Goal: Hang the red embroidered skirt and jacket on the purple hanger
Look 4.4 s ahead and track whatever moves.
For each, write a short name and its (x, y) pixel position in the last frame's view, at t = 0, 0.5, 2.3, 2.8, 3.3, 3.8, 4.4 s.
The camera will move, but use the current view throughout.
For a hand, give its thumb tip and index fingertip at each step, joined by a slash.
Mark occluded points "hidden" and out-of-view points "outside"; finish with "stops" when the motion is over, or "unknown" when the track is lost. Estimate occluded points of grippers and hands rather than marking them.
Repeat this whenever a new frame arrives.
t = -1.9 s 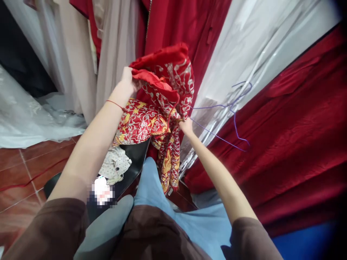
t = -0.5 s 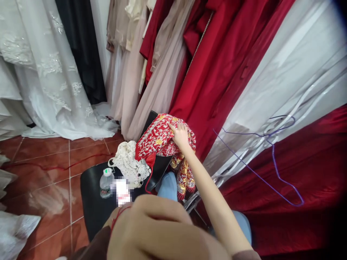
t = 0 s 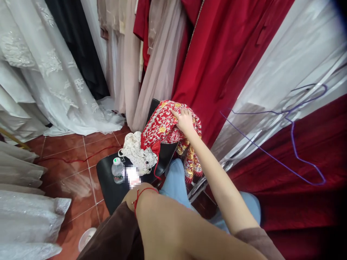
red embroidered skirt: (190, 141) (190, 138) (231, 184) (238, 194) (239, 199) (252, 178) (248, 173)
right hand: (177, 119)/(172, 110) (178, 118)/(172, 109) (272, 187)/(269, 189) (279, 191)/(279, 195) (291, 197)/(290, 201) (292, 199)/(290, 196) (320, 187)/(318, 185)

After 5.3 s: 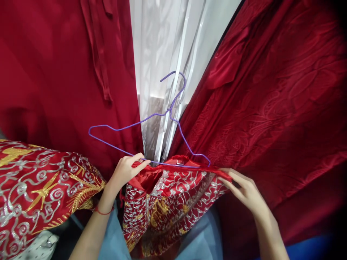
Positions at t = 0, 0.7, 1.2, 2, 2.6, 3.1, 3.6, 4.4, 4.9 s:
red embroidered skirt: (168, 206) (166, 205) (172, 196) (171, 190) (164, 193) (158, 181) (152, 180) (165, 183) (158, 185)
purple wire hanger: (160, 134) (161, 133) (161, 136) (162, 130) (163, 127) (164, 123) (161, 122) (173, 126) (172, 130)
left hand: (148, 161)/(144, 162) (146, 164)/(139, 169) (153, 165)/(145, 170) (133, 169)/(130, 152) (118, 143)/(104, 148) unknown
right hand: (220, 179)/(216, 175) (219, 178)/(214, 174) (210, 146)/(203, 142) (186, 144)/(183, 143) (187, 145)/(189, 149) (182, 145)/(185, 150) (180, 147)/(187, 154) (202, 145)/(201, 145) (190, 165)/(192, 160)

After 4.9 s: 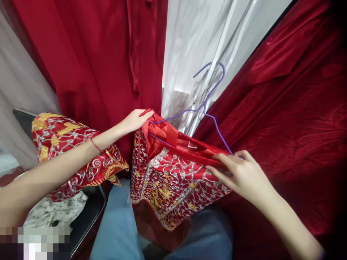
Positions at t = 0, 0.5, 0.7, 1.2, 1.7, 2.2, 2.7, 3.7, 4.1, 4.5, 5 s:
red embroidered skirt: (173, 177) (172, 178) (174, 181) (174, 182) (179, 184) (178, 182) (172, 175) (165, 165) (165, 164) (171, 160) (174, 160)
purple wire hanger: (195, 126) (201, 121) (200, 122) (196, 126) (198, 128) (198, 127) (199, 126) (202, 117) (200, 108) (199, 119) (197, 116)
left hand: (156, 111)/(153, 119) (141, 112)/(147, 124) (146, 126)/(146, 130) (151, 129)/(151, 120) (150, 130)/(154, 128) (155, 116)/(154, 122) (165, 121)/(160, 130) (163, 121)/(161, 125) (162, 118)/(163, 125) (164, 128)/(162, 131) (164, 122)/(158, 127)
right hand: (210, 165)/(214, 161) (178, 135)/(177, 137) (172, 133)/(172, 134) (225, 137)/(230, 134) (257, 141)/(253, 144) (227, 156)/(222, 136) (218, 170)/(193, 176) (159, 120)/(159, 119) unknown

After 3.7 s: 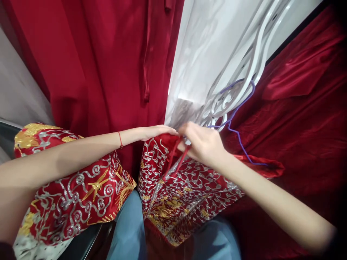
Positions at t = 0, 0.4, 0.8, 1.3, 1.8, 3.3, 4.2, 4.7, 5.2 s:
red embroidered skirt: (187, 188) (185, 186) (191, 181) (188, 176) (189, 181) (198, 178) (198, 177) (193, 175) (195, 174)
purple wire hanger: (225, 134) (224, 125) (224, 136) stops
left hand: (179, 135)/(175, 138) (178, 133)/(177, 139) (182, 143)/(176, 145) (181, 136)/(172, 141) (182, 137)/(172, 141) (180, 133)/(176, 137) (180, 131)/(175, 136) stops

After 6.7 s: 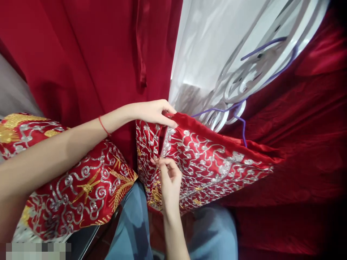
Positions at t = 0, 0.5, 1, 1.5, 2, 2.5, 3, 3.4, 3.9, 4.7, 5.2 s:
red embroidered skirt: (195, 162) (196, 163) (215, 194) (224, 210) (228, 205) (211, 205) (203, 188) (214, 204) (203, 203) (203, 182) (201, 189)
purple wire hanger: (230, 119) (238, 120) (240, 128) stops
left hand: (179, 126)/(171, 125) (183, 132)/(178, 134) (162, 180)/(166, 149) (163, 176)/(163, 179) (168, 177)/(171, 174) (140, 153)/(133, 139) (164, 116)/(158, 125) (184, 113)/(179, 126) (151, 129)/(154, 127) (165, 155)/(150, 140) (168, 162)/(169, 166)
right hand: (161, 159)/(159, 164) (163, 152)/(160, 153) (167, 167)/(162, 174) (174, 187)/(164, 187) (185, 160)/(178, 169) (222, 176)/(213, 174) (283, 171)/(274, 175) (305, 157)/(301, 164) (211, 177)/(214, 179) (174, 150)/(176, 150) (175, 165)/(171, 168)

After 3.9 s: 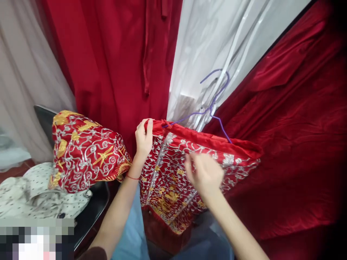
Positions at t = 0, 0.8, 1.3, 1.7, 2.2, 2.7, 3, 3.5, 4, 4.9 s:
red embroidered skirt: (182, 172) (187, 165) (184, 168) (184, 167) (183, 170) (184, 164) (187, 159) (188, 153) stops
left hand: (149, 121)/(153, 122) (159, 141)/(149, 129) (162, 149)/(162, 153) (159, 150)/(159, 152) (162, 148)/(161, 150) (154, 152)/(159, 155) (146, 170)/(155, 172) (165, 182)/(162, 177) (157, 176)/(159, 178) (147, 171)/(150, 174)
right hand: (188, 155)/(190, 156) (167, 141)/(169, 142) (165, 149)/(163, 151) (162, 154)/(161, 159) (164, 129)/(172, 134) (153, 157)/(151, 156) (154, 194)/(146, 189) (164, 187)/(166, 179) (156, 191)/(153, 191) (174, 186)/(175, 182)

